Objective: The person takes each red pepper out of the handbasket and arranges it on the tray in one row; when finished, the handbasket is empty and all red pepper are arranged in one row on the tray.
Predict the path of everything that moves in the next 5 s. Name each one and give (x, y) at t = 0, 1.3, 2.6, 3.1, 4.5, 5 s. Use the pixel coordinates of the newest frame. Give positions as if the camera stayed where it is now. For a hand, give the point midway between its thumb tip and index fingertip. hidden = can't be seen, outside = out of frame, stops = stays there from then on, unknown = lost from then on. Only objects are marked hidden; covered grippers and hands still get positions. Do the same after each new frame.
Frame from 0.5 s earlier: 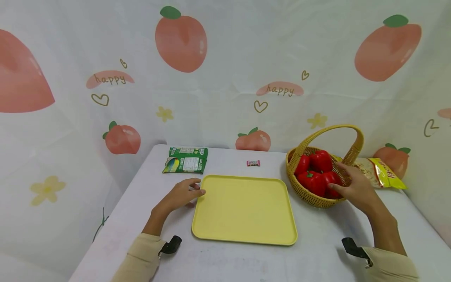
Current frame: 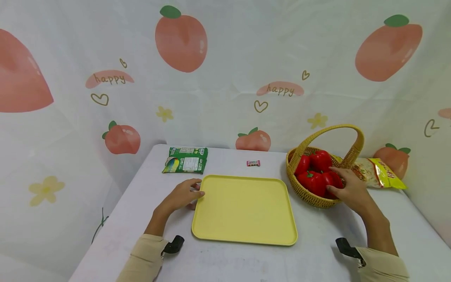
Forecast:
red bell pepper: (333, 181) (335, 178) (319, 167) (288, 177) (224, 185) (212, 185)
right hand: (328, 178) (336, 177) (323, 168) (292, 177) (226, 185) (214, 186)

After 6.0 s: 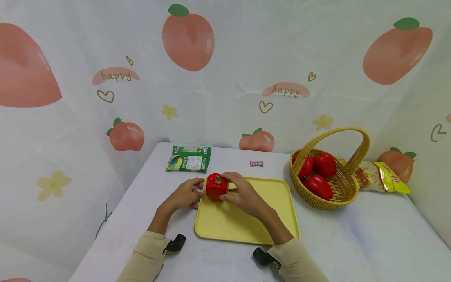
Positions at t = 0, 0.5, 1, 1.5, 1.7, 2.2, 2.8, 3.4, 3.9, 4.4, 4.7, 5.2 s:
right hand: (218, 187) (216, 188) (216, 189) (217, 188) (224, 185) (252, 174) (291, 170) (313, 173) (314, 177) (314, 180) (312, 181) (319, 177)

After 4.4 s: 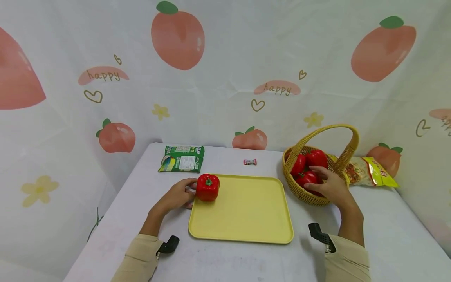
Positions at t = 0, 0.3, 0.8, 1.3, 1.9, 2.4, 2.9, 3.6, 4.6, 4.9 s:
red bell pepper: (308, 182) (307, 180) (311, 179) (313, 170) (295, 168) (273, 172) (255, 178) (242, 181) (233, 186) (233, 187)
right hand: (306, 177) (304, 178) (311, 174) (317, 166) (299, 165) (277, 170) (257, 177) (244, 180) (234, 187) (234, 187)

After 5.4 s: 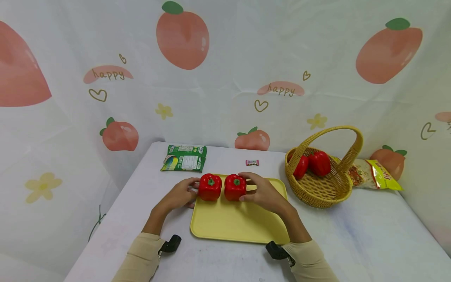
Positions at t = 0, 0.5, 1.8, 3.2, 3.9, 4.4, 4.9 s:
right hand: (236, 188) (235, 188) (260, 177) (319, 151) (314, 155) (315, 158) (317, 160)

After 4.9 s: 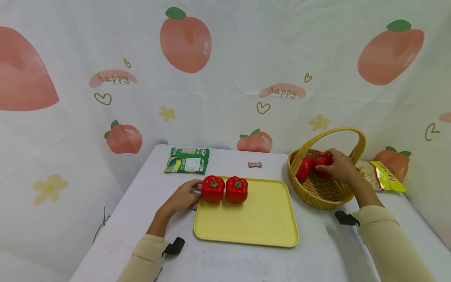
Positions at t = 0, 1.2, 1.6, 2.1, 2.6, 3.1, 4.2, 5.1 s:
red bell pepper: (323, 164) (320, 170) (300, 175) (278, 181) (265, 186) (263, 189) (260, 191) (260, 192)
right hand: (319, 161) (323, 169) (302, 176) (280, 181) (268, 186) (265, 189) (262, 190) (261, 191)

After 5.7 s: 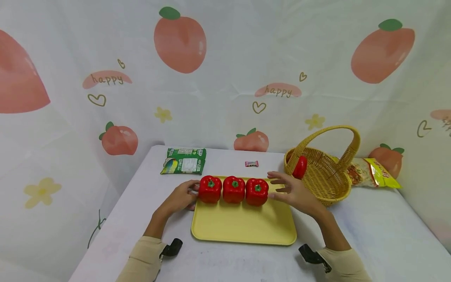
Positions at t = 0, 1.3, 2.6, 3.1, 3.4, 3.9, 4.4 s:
red bell pepper: (300, 166) (300, 166) (299, 167) (302, 167) (307, 166) (315, 170) (315, 172)
right hand: (266, 186) (315, 154) (300, 161) (302, 161) (307, 160) (317, 165) (320, 167)

